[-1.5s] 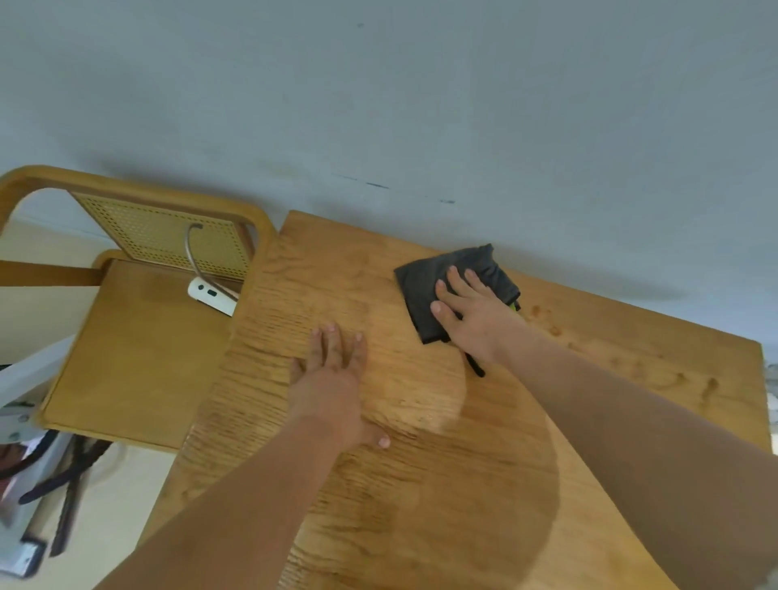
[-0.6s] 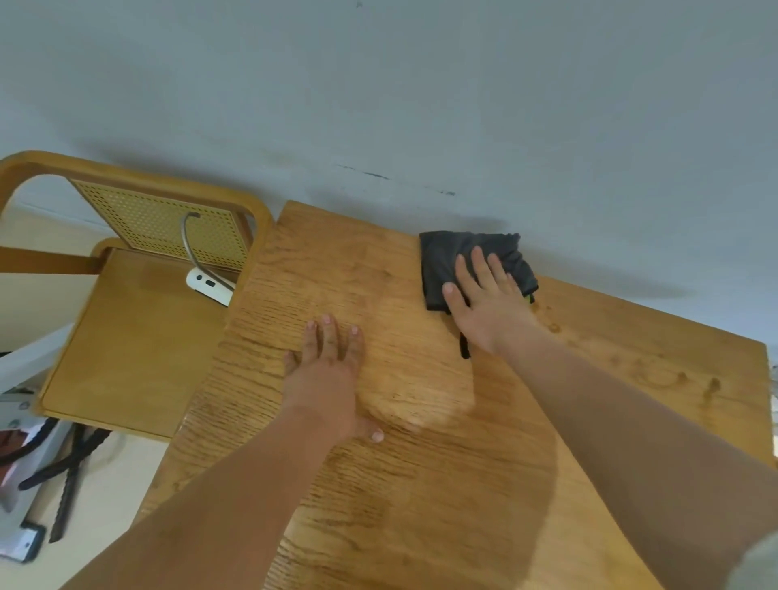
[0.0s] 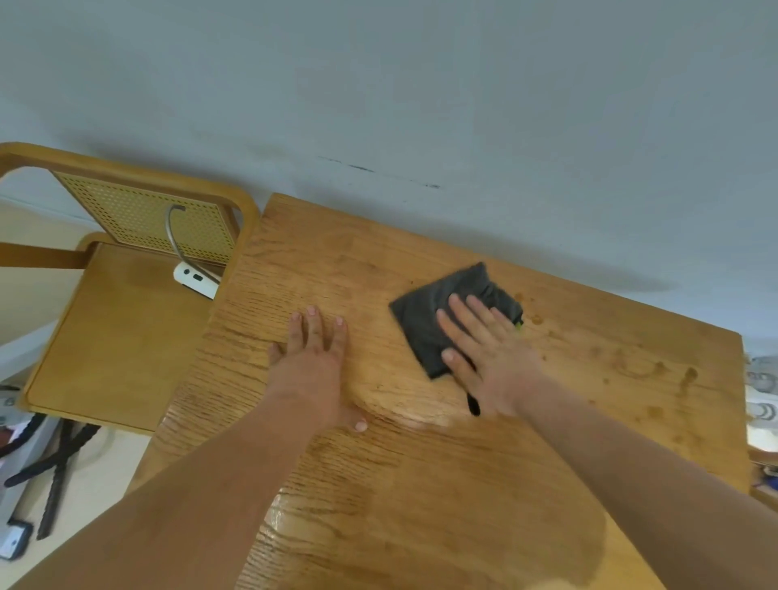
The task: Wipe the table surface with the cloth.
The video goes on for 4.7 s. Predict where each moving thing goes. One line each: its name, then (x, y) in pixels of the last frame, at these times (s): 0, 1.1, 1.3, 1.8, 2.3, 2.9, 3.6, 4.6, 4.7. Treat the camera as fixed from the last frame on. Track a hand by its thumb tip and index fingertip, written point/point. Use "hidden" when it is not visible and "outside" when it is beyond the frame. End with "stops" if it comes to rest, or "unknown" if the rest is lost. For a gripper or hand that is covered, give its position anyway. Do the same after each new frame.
dark gray and green cloth: (452, 315) (447, 301) (417, 350) (465, 319) (504, 404) (530, 309) (540, 353) (563, 327) (563, 329)
left hand: (366, 424)/(337, 312) (368, 426)/(335, 314) (367, 426)/(335, 315) (363, 423)/(362, 315) (444, 461)/(436, 340) (444, 452)/(438, 334) stops
right hand: (449, 346)/(446, 306) (412, 320)/(438, 288) (385, 376)/(411, 336) (440, 346)/(457, 307) (486, 443)/(495, 393) (495, 331)/(516, 295) (505, 374)/(531, 336) (524, 345)/(548, 312) (523, 349)/(550, 316)

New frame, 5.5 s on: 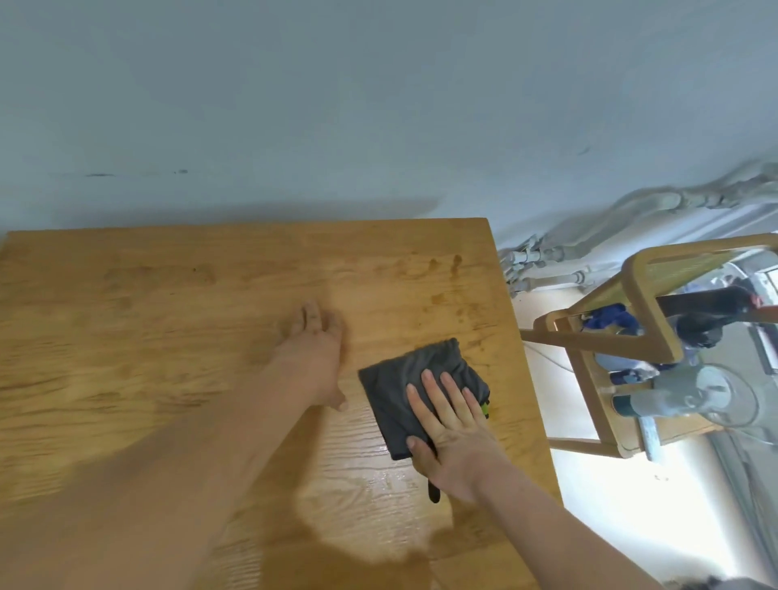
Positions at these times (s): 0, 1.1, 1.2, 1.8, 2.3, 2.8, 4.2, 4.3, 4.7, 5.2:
dark gray and green cloth: (421, 393) (402, 322) (403, 326) (444, 310) (458, 229) (480, 328) (521, 448) (531, 491) (446, 543) (327, 409)
left hand: (340, 404)/(331, 306) (340, 400)/(328, 307) (340, 401)/(328, 307) (340, 404)/(329, 308) (339, 398)/(328, 304) (347, 399)/(331, 304) (434, 524)/(429, 441) (451, 549)/(445, 464) (334, 556)/(340, 473) (242, 466)/(239, 399)
right hand: (413, 432)/(415, 382) (397, 363)/(388, 322) (405, 366)/(389, 327) (436, 349)/(438, 307) (430, 250)/(447, 216) (459, 351)/(474, 314) (496, 479)/(512, 429) (504, 523)/(522, 470) (396, 548)/(449, 514) (285, 440)/(323, 387)

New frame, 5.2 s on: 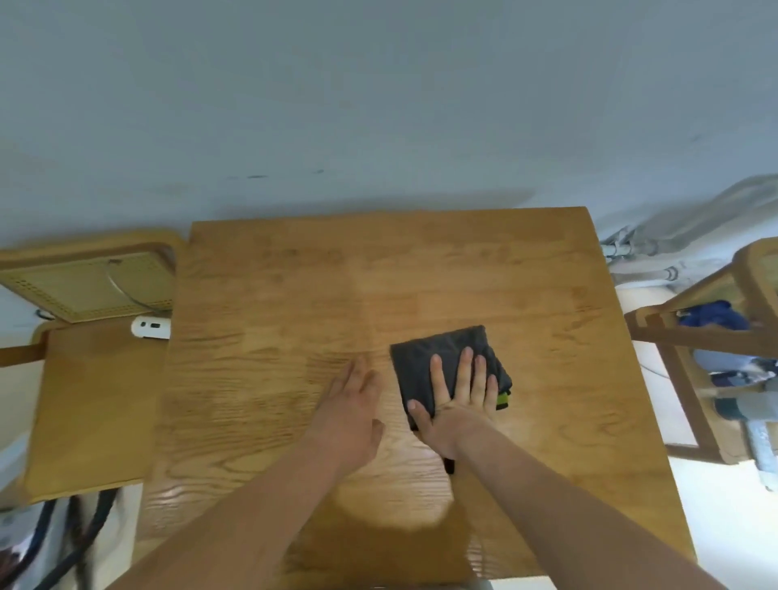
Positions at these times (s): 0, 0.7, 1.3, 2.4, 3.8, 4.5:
dark gray and green cloth: (447, 373) (383, 295) (339, 401) (230, 502) (570, 461) (590, 441)
left hand: (383, 413)/(375, 360) (292, 413)/(280, 364) (369, 445)/(369, 390) (260, 539)/(245, 500) (598, 479)/(575, 437) (588, 467)/(603, 425)
right hand: (412, 397)/(443, 355) (348, 316)/(374, 279) (409, 412)/(411, 378) (328, 466)/(315, 465) (702, 506)/(689, 504) (698, 456)/(683, 451)

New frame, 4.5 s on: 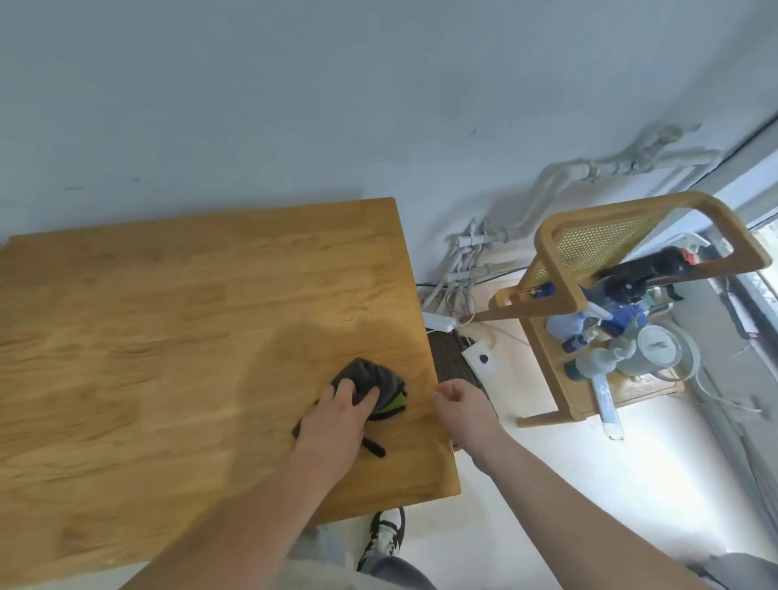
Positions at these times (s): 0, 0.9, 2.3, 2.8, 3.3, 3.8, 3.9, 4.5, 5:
dark gray and green cloth: (362, 393) (369, 203) (237, 211) (313, 204) (121, 221) (7, 237) (8, 235) (37, 227) outside
left hand: (358, 416)/(376, 378) (364, 218)/(385, 199) (244, 210)/(244, 211) (324, 201)/(325, 201) (128, 218)/(135, 221) outside/(10, 252) outside/(9, 246) (41, 226)/(51, 225) outside
right hand: (434, 390)/(431, 389) (369, 259)/(406, 237) (372, 260)/(401, 200) (383, 250)/(407, 213) (236, 237)/(241, 231) (84, 290)/(74, 227) (83, 290)/(73, 227) (84, 289)/(76, 228) (75, 291)/(66, 227)

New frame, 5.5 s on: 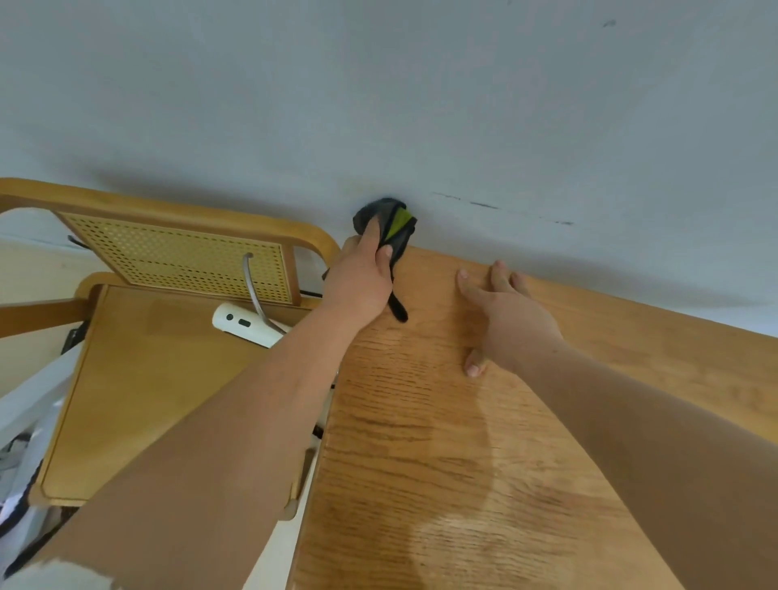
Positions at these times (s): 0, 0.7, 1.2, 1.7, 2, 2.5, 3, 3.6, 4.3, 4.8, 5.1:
dark gray and green cloth: (382, 235) (325, 476) outside (292, 563) (294, 567) outside outside outside outside outside outside
left hand: (385, 246)/(374, 215) (328, 514)/(308, 458) outside (283, 589)/(268, 534) outside/(270, 545) outside outside outside outside outside outside
right hand: (475, 378)/(461, 264) (465, 422)/(453, 374) outside outside outside outside outside outside outside outside outside

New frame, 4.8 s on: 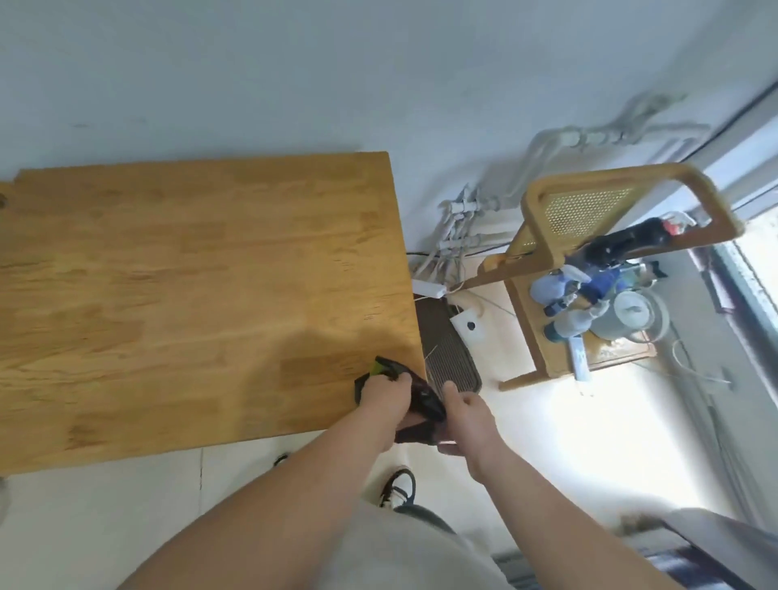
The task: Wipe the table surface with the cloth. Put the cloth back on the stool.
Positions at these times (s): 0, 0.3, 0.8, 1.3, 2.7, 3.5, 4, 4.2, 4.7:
dark gray and green cloth: (407, 398) (404, 396) (400, 374) (399, 289) (386, 212) (399, 260) (325, 263) (286, 239) (14, 310)
left hand: (407, 374)/(410, 391) (382, 372)/(384, 388) (356, 328)/(359, 341) (349, 289)/(342, 225) (351, 283)/(341, 219) (350, 289)/(341, 223) (244, 315)/(255, 278) (207, 324)/(209, 296) outside/(1, 335)
right hand: (448, 385)/(443, 406) (399, 387)/(423, 389) (386, 368)/(435, 374) (391, 279)/(415, 288) (376, 203)/(400, 208) (390, 254)/(413, 258) (296, 275)/(311, 246) (267, 245)/(281, 248) (28, 263)/(16, 288)

